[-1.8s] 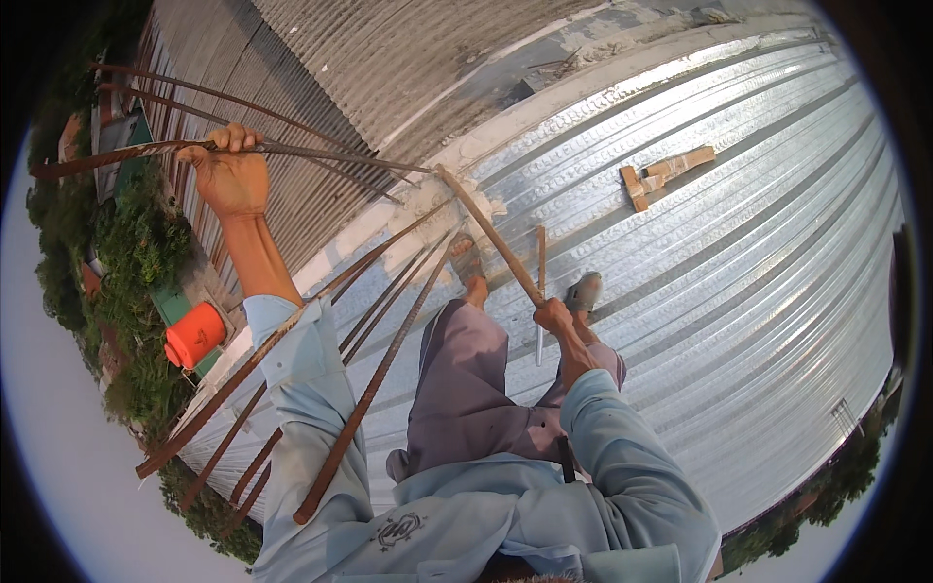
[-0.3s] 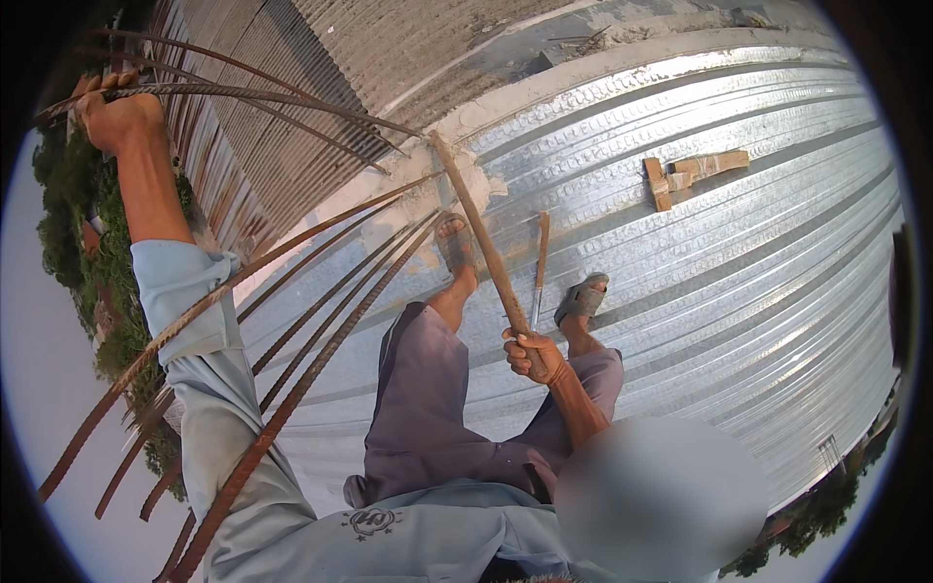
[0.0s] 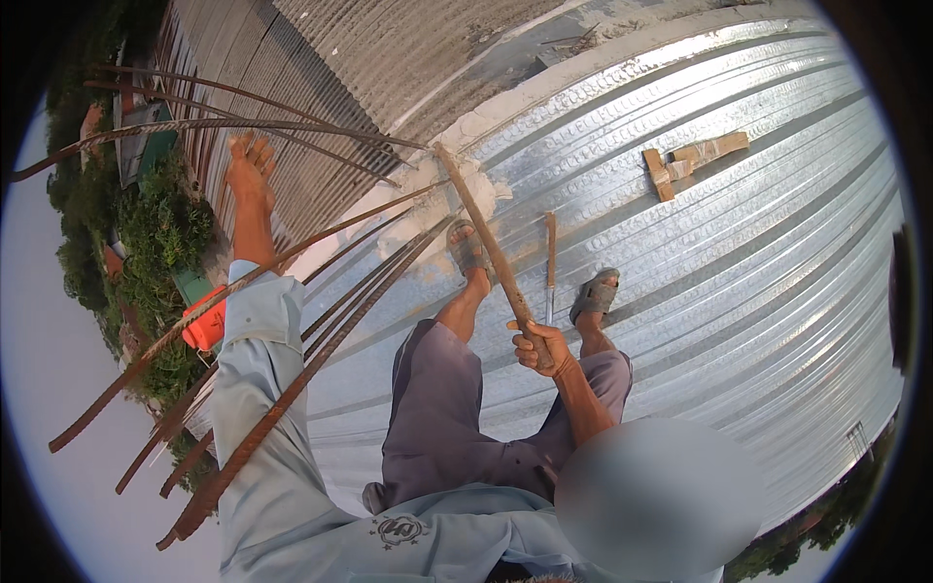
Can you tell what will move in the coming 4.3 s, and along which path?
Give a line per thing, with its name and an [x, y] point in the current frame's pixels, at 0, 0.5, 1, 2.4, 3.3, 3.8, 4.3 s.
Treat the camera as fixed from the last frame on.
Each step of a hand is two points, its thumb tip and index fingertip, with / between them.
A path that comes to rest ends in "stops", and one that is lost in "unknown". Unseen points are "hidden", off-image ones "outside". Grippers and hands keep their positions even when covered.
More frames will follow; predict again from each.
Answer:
rusty iron rebar bending bar: [494, 252] [496, 252] [493, 254] [477, 237] [463, 230] [472, 245] [484, 251]
long rusty rebar rod: [219, 122] [219, 122] [220, 135] [247, 115] [251, 94] [258, 89] [247, 77]
left hand: [232, 139]/[250, 134] [385, 278]/[390, 271] [170, 128]/[173, 176] [127, 65]/[129, 68] [149, 40]/[155, 40] [149, 43]/[157, 42] [296, 55]/[299, 58]
right hand: [531, 321]/[511, 327] [522, 327]/[507, 333] [515, 329]/[508, 334] [493, 340]/[492, 338] [471, 331]/[465, 326] [470, 332]/[469, 328] [489, 326]/[500, 327]

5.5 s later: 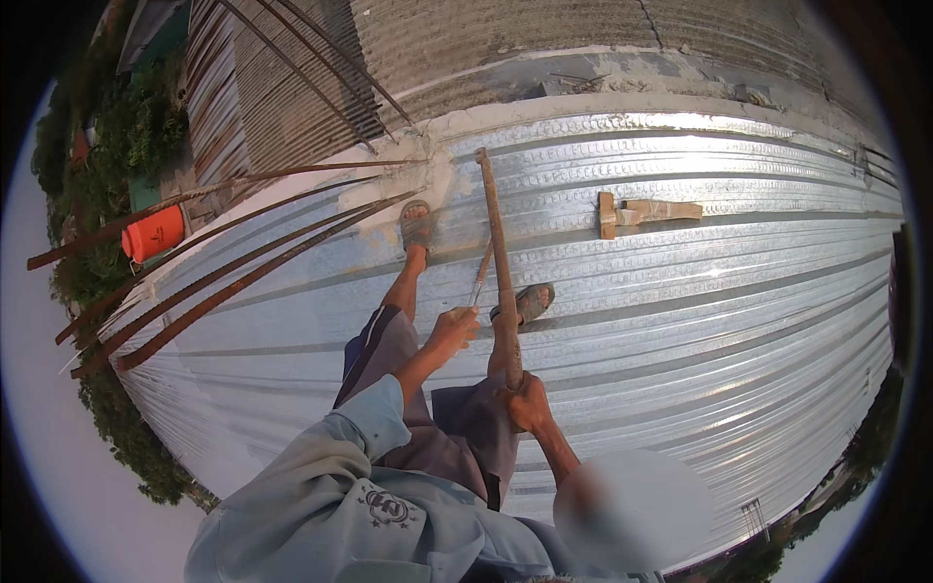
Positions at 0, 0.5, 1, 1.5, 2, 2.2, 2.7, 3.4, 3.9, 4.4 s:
rusty iron rebar bending bar: [501, 270] [449, 225] [447, 220] [445, 210] [448, 208] [445, 209] [453, 212] [520, 222] [565, 300] [562, 298]
left hand: [473, 309]/[477, 315] [461, 219]/[462, 235] [464, 240]/[464, 248] [463, 245]/[460, 250] [463, 238]/[457, 250] [464, 237]/[458, 249] [467, 248]/[465, 260] [526, 280]/[515, 289] [432, 343]/[425, 335] [412, 343]/[407, 339]
right hand: [501, 391]/[511, 385] [457, 305]/[466, 312] [468, 317]/[476, 312] [469, 306]/[474, 298] [465, 305]/[474, 299] [469, 302]/[475, 295] [460, 299]/[468, 301] [523, 336]/[529, 334] [548, 403]/[555, 402] [543, 386]/[548, 388]

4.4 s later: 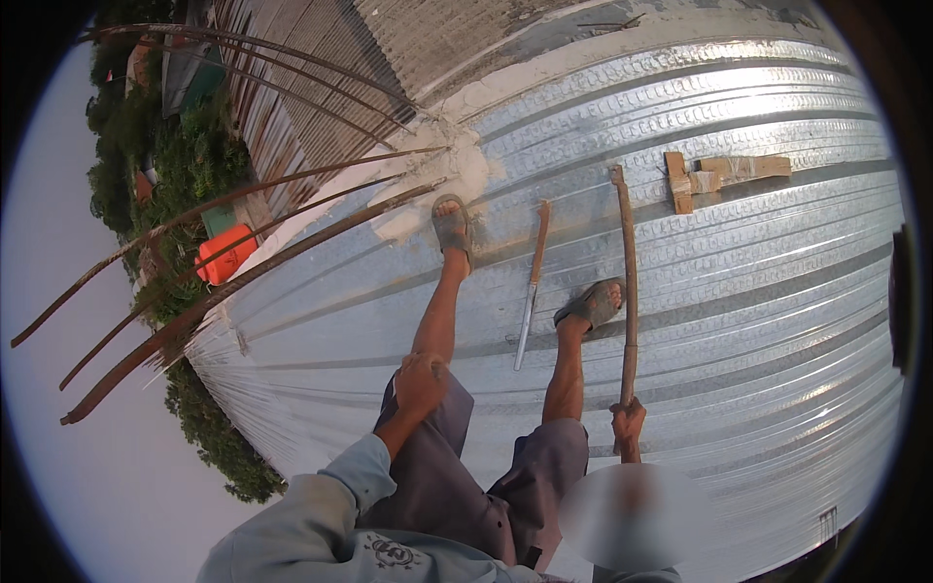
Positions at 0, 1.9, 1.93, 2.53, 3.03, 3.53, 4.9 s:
rusty iron rebar bending bar: [631, 299] [624, 269] stops
rebar bender with chrome handle: [534, 283] [527, 281] [526, 278] [498, 220] [496, 215] [490, 215] [477, 228]
long rusty rebar rod: [204, 208] [204, 208] [204, 208] [204, 208] [204, 208] [204, 208] [276, 114]
left hand: [443, 367]/[438, 362] [430, 373]/[423, 368] [430, 373]/[423, 367] [427, 357]/[421, 355] [422, 348]/[416, 346] [417, 345]/[414, 343] [137, 104]/[170, 121]
right hand: [615, 406]/[621, 407] [513, 325]/[519, 329] [514, 320]/[519, 324] [512, 266]/[521, 270] [513, 262]/[525, 265] [504, 267]/[515, 267] [502, 312]/[505, 351]

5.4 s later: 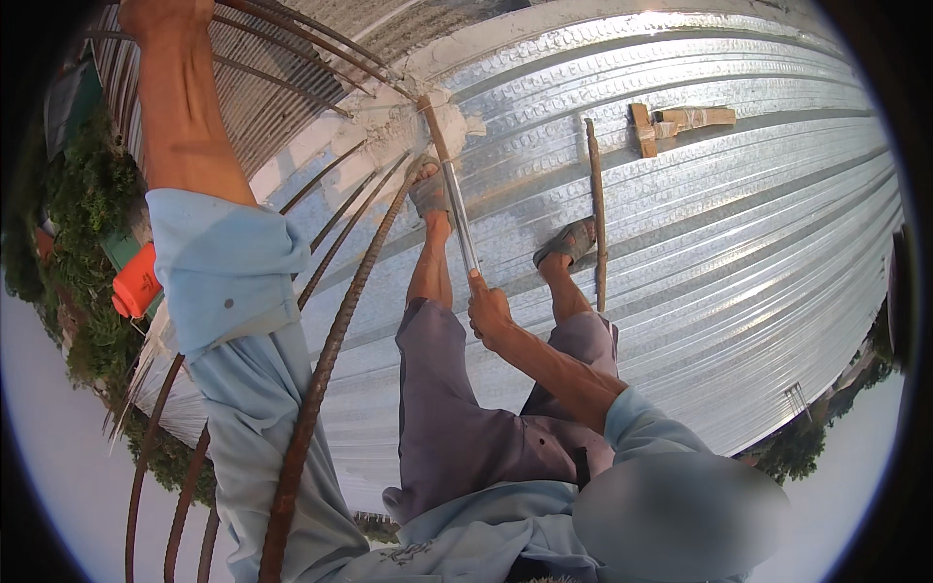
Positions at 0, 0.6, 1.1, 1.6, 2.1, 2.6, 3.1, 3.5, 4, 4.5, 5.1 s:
rebar bender with chrome handle: [456, 201] [464, 212] [469, 203] [455, 194] [448, 162] [456, 154] [459, 193] [479, 189] [522, 270] [473, 283] [425, 238]
long rusty rebar rod: [255, 12] [238, 51] [228, 60] [234, 51] [226, 47] [278, 49] [272, 22] [255, 21] [315, 175] stops
right hand: [472, 270]/[479, 303] [480, 296]/[476, 312] [474, 295]/[469, 292] [446, 290]/[447, 283] [408, 258]/[424, 254] [406, 211]/[430, 232] [442, 250]/[447, 259] [482, 288]/[491, 286] [534, 378]/[536, 373] [502, 362]/[506, 358] [447, 312]/[451, 308]

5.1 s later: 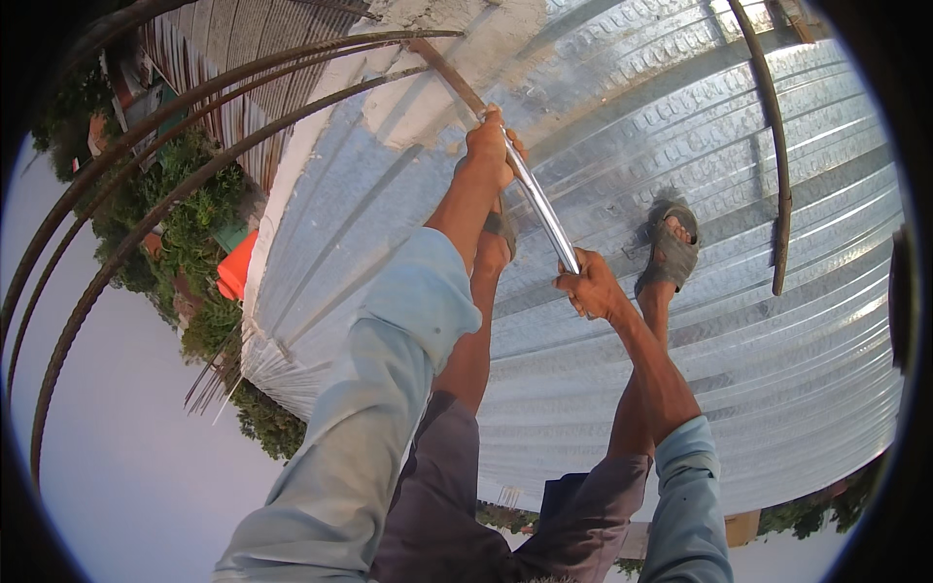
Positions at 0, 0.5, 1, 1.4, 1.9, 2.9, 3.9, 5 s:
rebar bender with chrome handle: [513, 157] [516, 148] [513, 150] [500, 161] [492, 162] [458, 156] [390, 228] [263, 274]
long rusty rebar rod: [160, 141] [160, 141] [160, 141] [160, 128] [160, 109] [157, 62] [198, 20] [192, 0]
left hand: [490, 107]/[502, 123] [486, 93]/[498, 106] [486, 102]/[497, 113] [447, 131]/[447, 128] [83, 134]/[92, 112] [83, 76]/[97, 79] unknown
right hand: [558, 282]/[566, 276] [566, 265]/[572, 258] [563, 261]/[568, 258] [538, 282]/[552, 274] [528, 288]/[539, 277] [527, 373]/[503, 299] [466, 373]/[444, 360] [235, 353]/[225, 289]

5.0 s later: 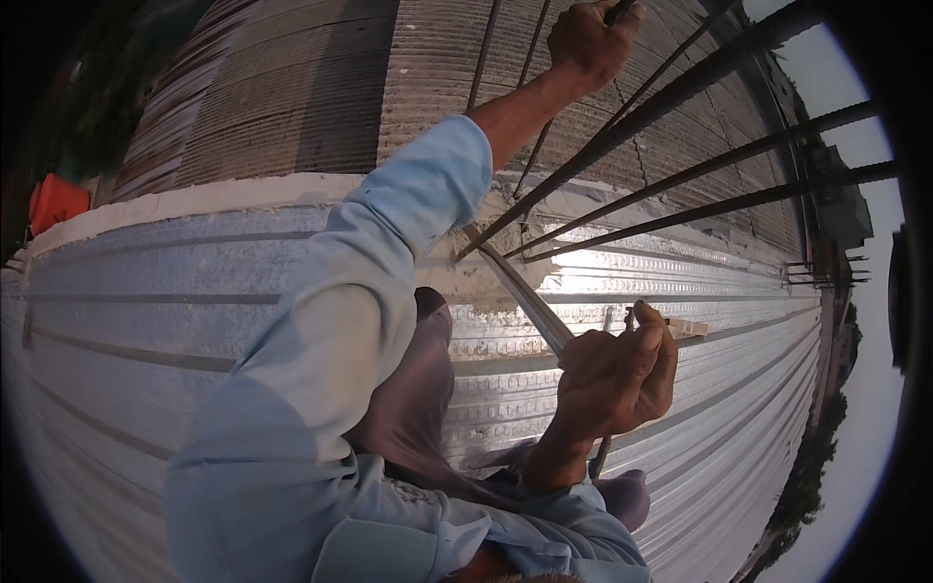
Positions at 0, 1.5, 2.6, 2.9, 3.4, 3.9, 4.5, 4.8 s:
rebar bender with chrome handle: [528, 299] [490, 341] [472, 365] [473, 344] [470, 338] [477, 324] [489, 305] [490, 313]
long rusty rebar rod: [561, 102] [521, 105] [498, 131] [501, 128] [501, 124] [499, 131] [497, 131] [512, 115]
left hand: [642, 14]/[627, 41] [650, 21]/[629, 54] [659, 27]/[640, 59] [658, 26]/[639, 59] [657, 25]/[638, 57] [661, 26]/[644, 59] [634, 11]/[625, 44] [626, 4]/[619, 37]
right hand: [656, 335]/[633, 300] [506, 420]/[490, 405] [507, 494]/[523, 452] [488, 463]/[505, 423] [476, 449]/[491, 410] [493, 433]/[505, 392] [534, 401]/[523, 361] [539, 374]/[566, 376]

